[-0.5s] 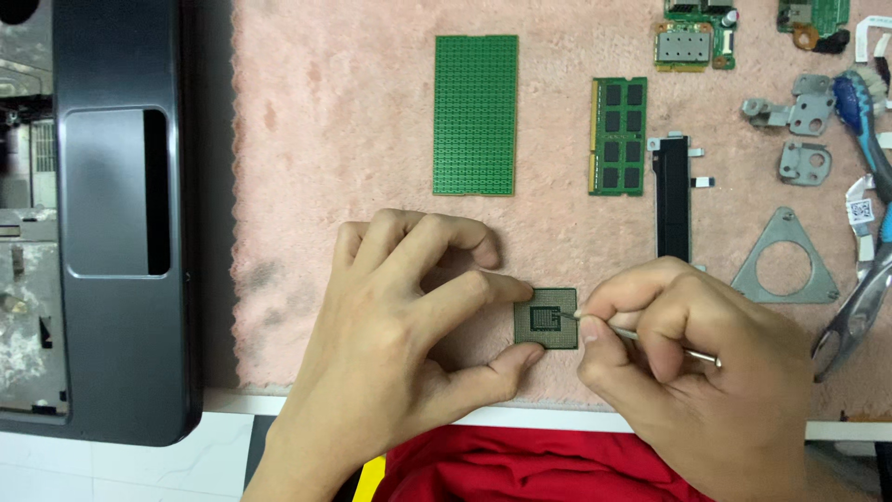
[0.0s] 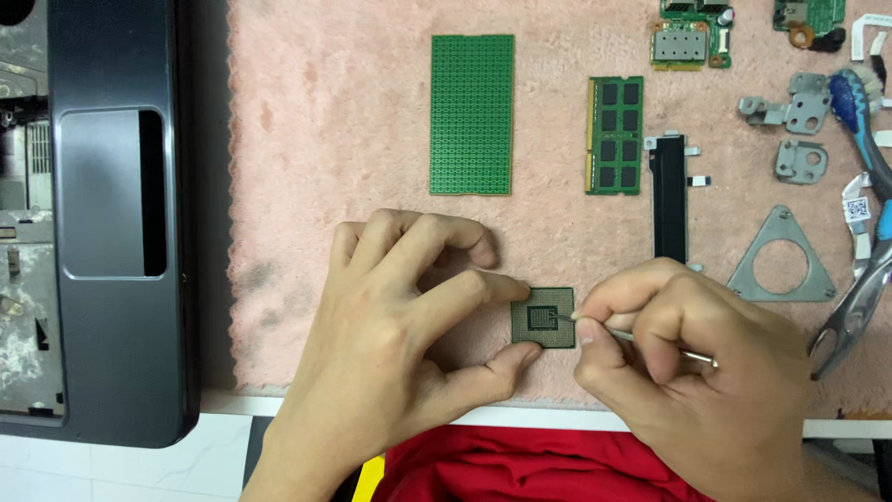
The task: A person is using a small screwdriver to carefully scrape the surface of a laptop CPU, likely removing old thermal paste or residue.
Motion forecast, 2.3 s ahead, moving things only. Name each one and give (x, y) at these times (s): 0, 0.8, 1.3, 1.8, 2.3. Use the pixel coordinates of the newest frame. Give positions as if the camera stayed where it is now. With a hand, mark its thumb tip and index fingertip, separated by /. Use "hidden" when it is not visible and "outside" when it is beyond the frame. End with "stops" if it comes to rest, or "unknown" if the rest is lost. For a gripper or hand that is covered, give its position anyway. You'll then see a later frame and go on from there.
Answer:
square laptop CPU chip: (542, 318) (545, 338) (547, 349) (540, 359) (551, 384)
small silver screwdriver: (636, 339) (691, 327) (733, 436) (711, 402) (684, 354)
left hand: (539, 351)/(524, 294) (557, 410)/(502, 317) (582, 415)/(503, 330) (531, 399)/(536, 333) (529, 426)/(521, 356)
right hand: (585, 329)/(667, 379) (637, 316)/(729, 370) (663, 430)/(759, 474) (644, 399)/(739, 440) (628, 353)/(703, 380)

